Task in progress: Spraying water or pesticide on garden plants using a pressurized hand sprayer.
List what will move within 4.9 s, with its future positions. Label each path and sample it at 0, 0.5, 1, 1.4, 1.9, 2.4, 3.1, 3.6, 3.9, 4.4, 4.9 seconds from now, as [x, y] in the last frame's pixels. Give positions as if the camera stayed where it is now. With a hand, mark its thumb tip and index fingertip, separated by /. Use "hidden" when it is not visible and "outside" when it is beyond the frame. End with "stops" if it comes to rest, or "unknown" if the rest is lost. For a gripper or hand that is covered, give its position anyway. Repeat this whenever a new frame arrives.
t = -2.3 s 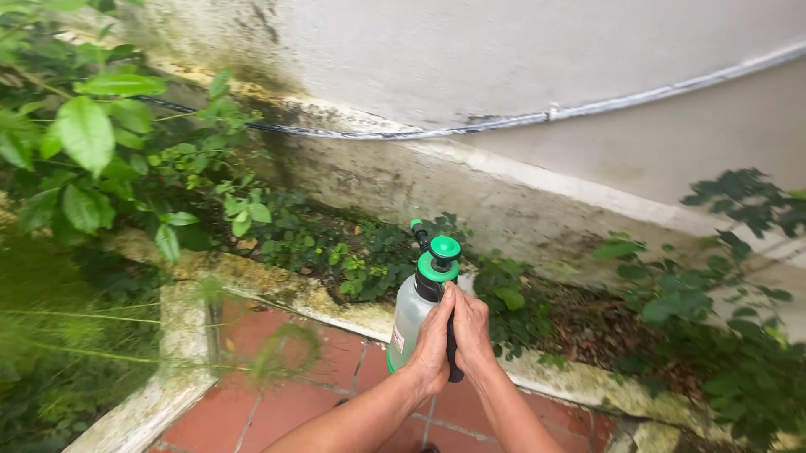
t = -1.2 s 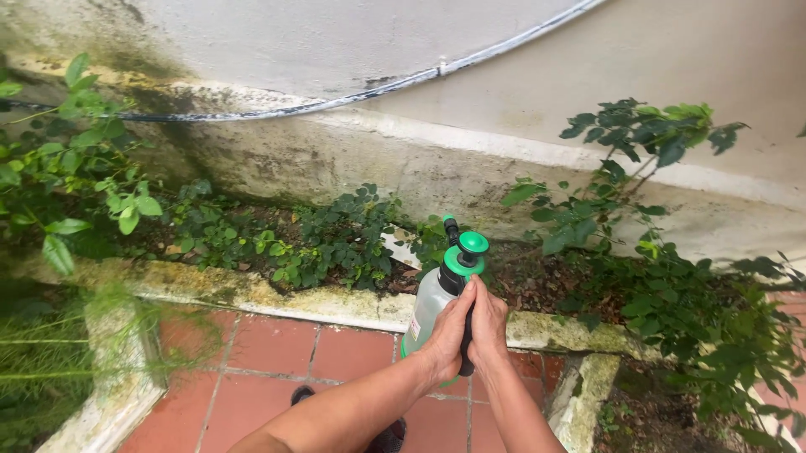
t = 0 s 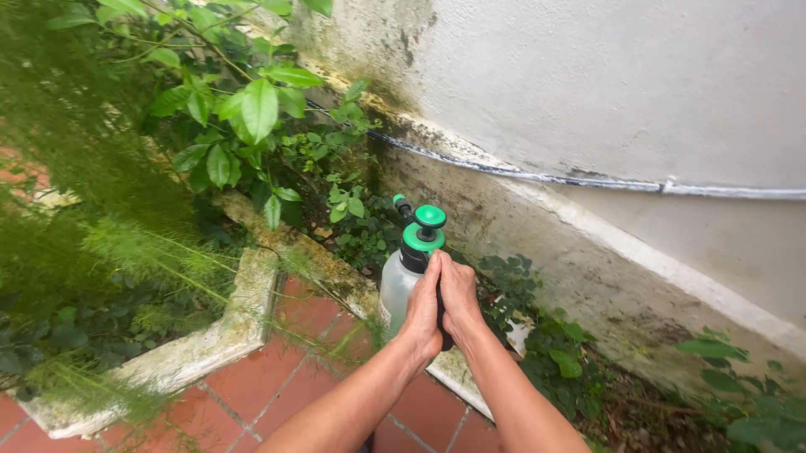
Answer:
green and translucent pump sprayer: [409, 274] [495, 360] [596, 451] outside outside outside outside outside outside outside outside
left hand: [430, 257]/[449, 264] [532, 349]/[545, 363] outside outside outside outside outside outside outside outside outside
right hand: [441, 252]/[431, 272] [540, 348]/[518, 356] outside outside outside outside outside outside outside outside outside

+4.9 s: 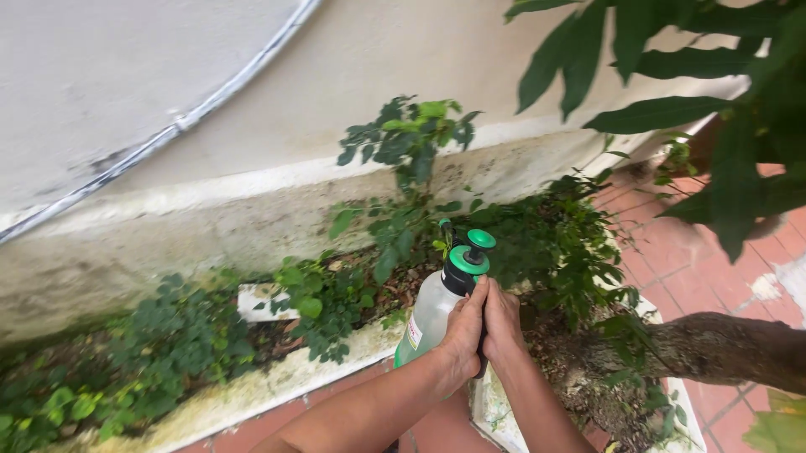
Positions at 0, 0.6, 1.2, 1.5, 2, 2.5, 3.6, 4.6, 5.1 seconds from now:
green and translucent pump sprayer: [443, 301] [335, 336] [215, 376] [199, 382] [255, 364] [59, 398] [95, 376] [308, 343] [199, 385]
left hand: [481, 277]/[487, 296] [360, 306]/[381, 315] [218, 340]/[255, 329] [195, 346]/[234, 332] [247, 332]/[286, 318] [8, 361]/[82, 325] [56, 324]/[125, 304] [323, 303]/[354, 307] [200, 340]/[251, 329]
right hand: [491, 278]/[476, 290] [377, 296]/[366, 313] [239, 323]/[242, 343] [221, 324]/[224, 345] [271, 306]/[275, 328] [30, 336]/[62, 355] [87, 308]/[101, 331] [338, 291]/[335, 308] [217, 315]/[223, 346]

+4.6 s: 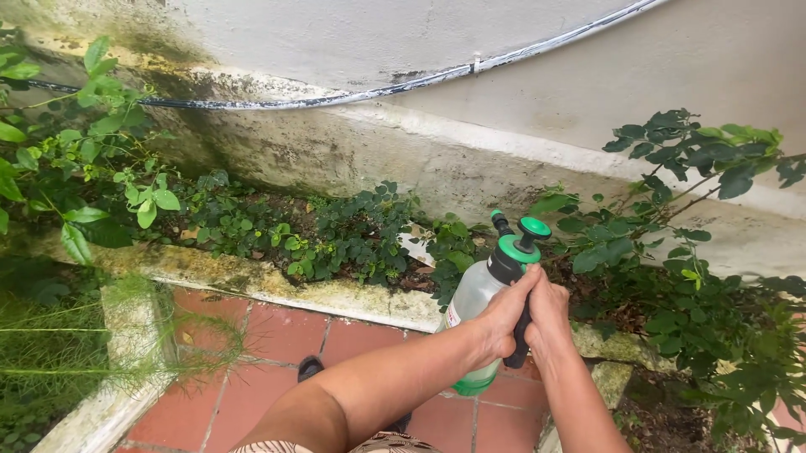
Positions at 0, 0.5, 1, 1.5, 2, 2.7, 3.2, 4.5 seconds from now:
green and translucent pump sprayer: [489, 292] [402, 274] [336, 255] [373, 264] [401, 231] [441, 200] [436, 195] [431, 241]
left hand: [536, 266]/[543, 285] [432, 240]/[455, 254] [347, 217]/[376, 223] [396, 233]/[418, 241] [432, 214]/[450, 228] [546, 272]/[500, 229] [549, 265]/[501, 222] [552, 57]/[522, 64]
right hand: [535, 263]/[522, 276] [439, 228]/[426, 255] [365, 216]/[361, 234] [409, 227]/[400, 244] [443, 212]/[431, 218] [535, 222]/[509, 259] [542, 211]/[508, 249] [459, 205]/[448, 234]

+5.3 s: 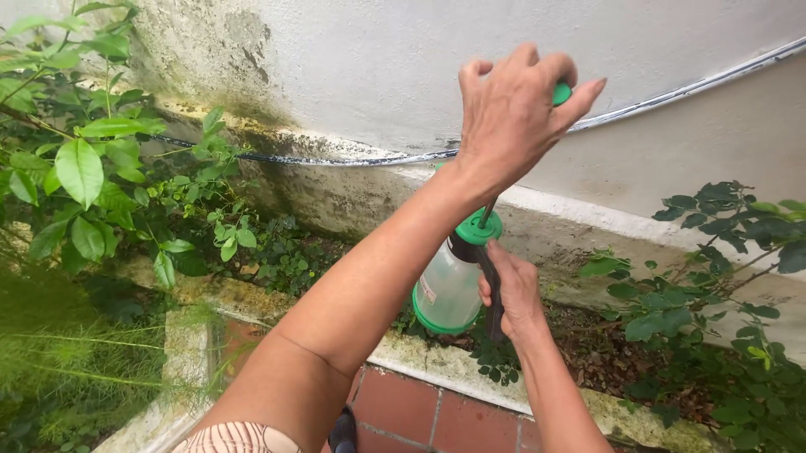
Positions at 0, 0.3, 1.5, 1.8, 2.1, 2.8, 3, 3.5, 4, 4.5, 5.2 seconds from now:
green and translucent pump sprayer: [456, 271] [455, 285] [466, 349] [483, 354] [497, 371] [396, 330] [355, 316] [247, 229] [275, 226] [375, 276] [498, 369]
left hand: [600, 91]/[566, 90] [540, 208]/[522, 202] [497, 299]/[472, 286] [523, 364]/[528, 378] [542, 385]/[536, 404] [415, 306]/[441, 314] [371, 284]/[389, 281] [255, 188]/[283, 184] [283, 186]/[311, 187] [388, 239]/[414, 239] [533, 333]/[539, 370]
right hand: [492, 242]/[480, 267] [505, 244]/[489, 270] [498, 294]/[489, 322] [520, 328]/[510, 347] [536, 349]/[524, 363] [417, 290]/[417, 306] [373, 270]/[374, 288] [256, 174]/[265, 195] [283, 173]/[289, 187] [388, 228]/[391, 245] [529, 328]/[526, 350]

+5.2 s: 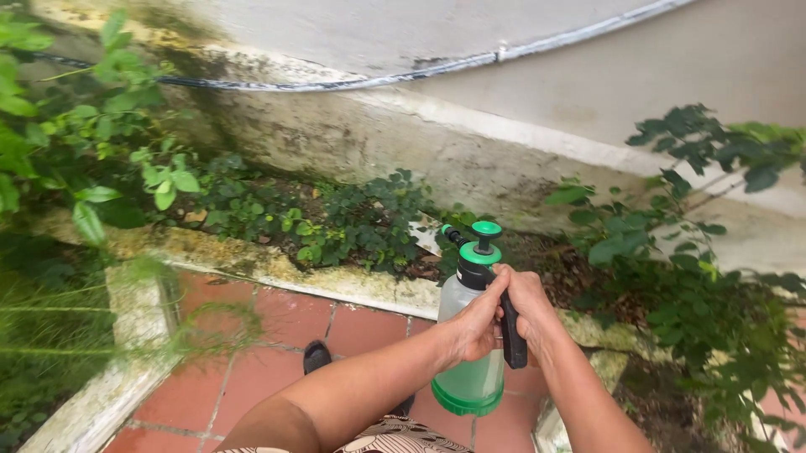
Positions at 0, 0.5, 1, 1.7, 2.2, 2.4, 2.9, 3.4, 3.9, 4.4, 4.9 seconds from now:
green and translucent pump sprayer: [467, 307] [545, 338] [588, 352] [634, 348] [740, 354] [767, 363] [773, 367] [767, 367] [756, 369] [712, 347] [679, 336]
left hand: [501, 270]/[507, 304] [599, 317]/[598, 351] [652, 347]/[639, 383] [726, 373]/[685, 379] outside/[802, 386] outside outside outside outside outside/[758, 348] [766, 318]/[721, 324]
right hand: [497, 265]/[493, 286] [586, 311]/[577, 327] [634, 338]/[624, 355] [693, 352]/[677, 358] outside outside outside outside outside [763, 314]/[753, 324] [726, 296]/[720, 307]

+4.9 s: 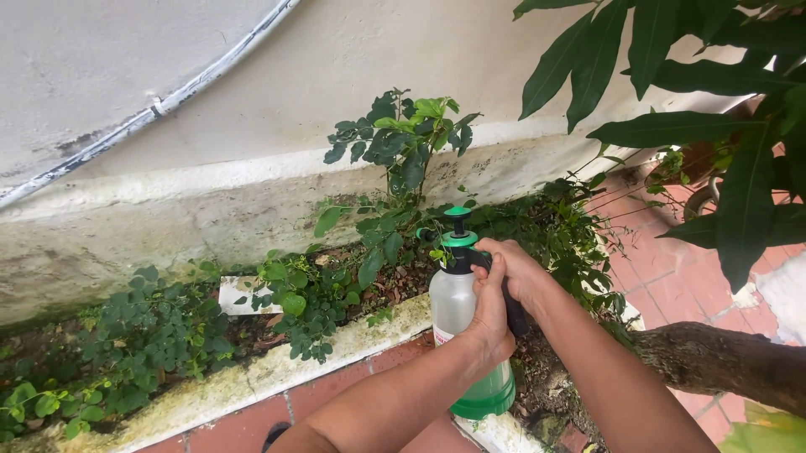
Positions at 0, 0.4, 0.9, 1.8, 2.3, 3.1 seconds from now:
green and translucent pump sprayer: [457, 299] [446, 315] [420, 317] [367, 320] [403, 303] [509, 416]
left hand: [495, 257]/[486, 268] [488, 271]/[480, 282] [461, 271]/[459, 286] [402, 278]/[405, 289] [441, 290]/[453, 312] outside
right hand: [476, 244]/[477, 256] [469, 258]/[467, 271] [442, 259]/[441, 273] [384, 265]/[383, 284] [458, 299]/[434, 304] outside/[533, 447]

